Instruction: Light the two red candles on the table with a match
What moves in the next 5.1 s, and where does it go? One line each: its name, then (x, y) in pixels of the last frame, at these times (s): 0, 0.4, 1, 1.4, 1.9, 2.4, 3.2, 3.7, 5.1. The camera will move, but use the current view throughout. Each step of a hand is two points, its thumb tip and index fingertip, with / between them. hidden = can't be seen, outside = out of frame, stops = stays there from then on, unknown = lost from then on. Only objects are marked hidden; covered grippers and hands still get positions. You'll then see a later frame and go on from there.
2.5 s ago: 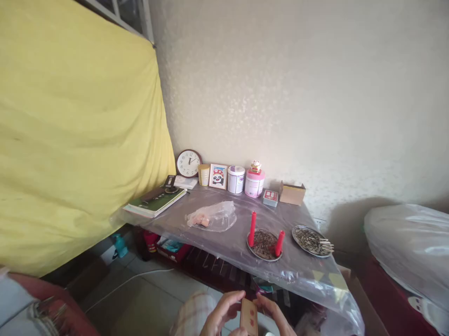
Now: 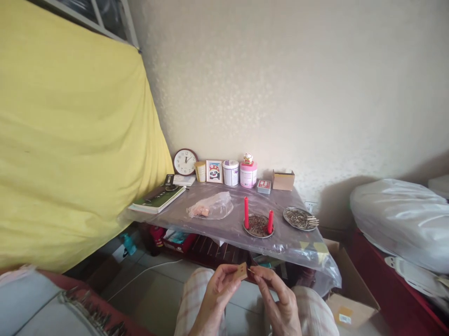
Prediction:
small brown matchbox: (241, 272) (237, 272) (238, 271) (238, 274) (238, 271) (237, 262) (237, 255) (236, 256) (235, 248)
wooden matchstick: (250, 271) (248, 271) (248, 269) (248, 272) (247, 269) (247, 262) (246, 255) (246, 255) (246, 244)
left hand: (240, 277)/(240, 271) (237, 275)/(237, 271) (237, 276)/(236, 272) (236, 277)/(236, 272) (236, 274)/(237, 270) (237, 267)/(235, 261) (236, 258)/(236, 254) (236, 259)/(237, 255) (234, 248)/(235, 249)
right hand: (256, 279)/(252, 273) (251, 281)/(247, 273) (251, 280)/(247, 274) (251, 281)/(247, 273) (252, 277)/(248, 271) (250, 268)/(247, 265) (250, 260)/(246, 257) (250, 261)/(246, 257) (253, 249)/(250, 249)

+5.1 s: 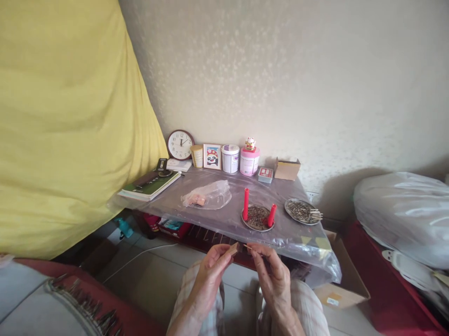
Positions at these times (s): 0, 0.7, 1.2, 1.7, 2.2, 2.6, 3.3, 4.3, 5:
small brown matchbox: (234, 249) (236, 249) (235, 250) (234, 249) (234, 249) (234, 247) (231, 249) (216, 251) (216, 255)
wooden matchstick: (247, 246) (244, 250) (248, 246) (242, 249) (243, 248) (242, 245) (252, 236) (260, 228) (259, 219)
left hand: (233, 251)/(233, 249) (232, 250)/(233, 249) (233, 251)/(234, 250) (233, 252)/(236, 248) (233, 251)/(235, 247) (230, 249)/(233, 246) (227, 250)/(230, 247) (211, 255)/(212, 251) unknown
right hand: (255, 253)/(251, 252) (254, 257)/(248, 257) (254, 250)/(252, 250) (247, 256)/(244, 254) (249, 254)/(244, 252) (251, 253)/(244, 254) (259, 239)/(256, 240) (267, 230)/(265, 232) (266, 221)/(266, 223)

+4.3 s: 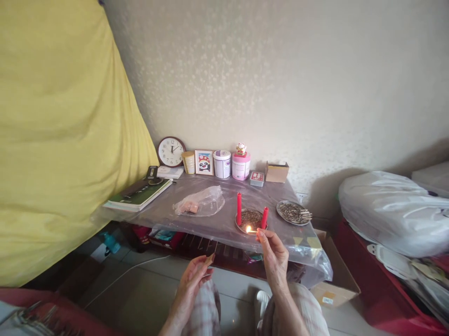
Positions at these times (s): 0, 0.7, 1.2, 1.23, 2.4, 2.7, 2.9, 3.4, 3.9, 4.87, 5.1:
wooden matchstick: (253, 231) (252, 222) (248, 213) (248, 213) (245, 194) (244, 193) (244, 194) (244, 194) (245, 193) (272, 204) (273, 208)
right hand: (259, 232)/(258, 235) (259, 223)/(258, 225) (254, 216)/(256, 219) (254, 215)/(256, 218) (247, 195)/(249, 200) (247, 195)/(248, 199) (247, 195)/(248, 199) (247, 195)/(248, 199) (248, 196)/(248, 200) (278, 207)/(277, 211) (279, 209)/(277, 214)

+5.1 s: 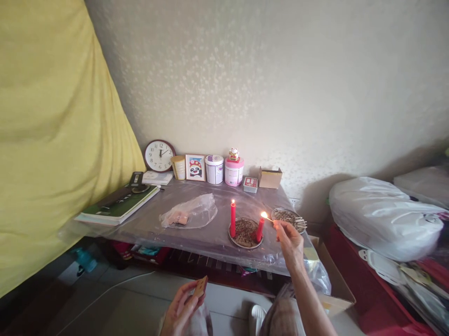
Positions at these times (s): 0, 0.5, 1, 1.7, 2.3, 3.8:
wooden matchstick: (269, 218) (267, 220) (267, 220) (268, 218) (288, 211) (318, 220)
right hand: (275, 221)/(273, 225) (274, 221)/(271, 225) (274, 222)/(271, 225) (275, 220)/(273, 225) (294, 213)/(291, 223) (324, 220)/(326, 224)

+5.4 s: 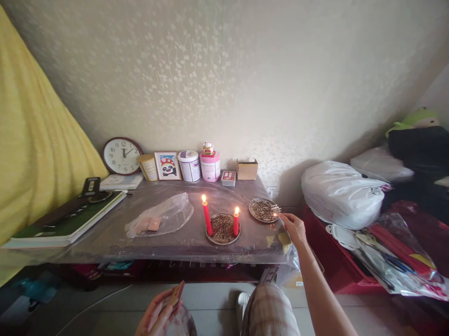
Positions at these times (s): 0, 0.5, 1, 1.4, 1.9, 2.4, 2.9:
small brown matchbox: hidden hidden (183, 296) (197, 296) (204, 291) (208, 287) (203, 292)
right hand: (279, 212)/(279, 217) (286, 219)/(283, 221) (200, 284)/(198, 291) (196, 298)/(197, 290) (203, 298)/(203, 290) (207, 292)/(206, 286) (206, 306)/(204, 289)

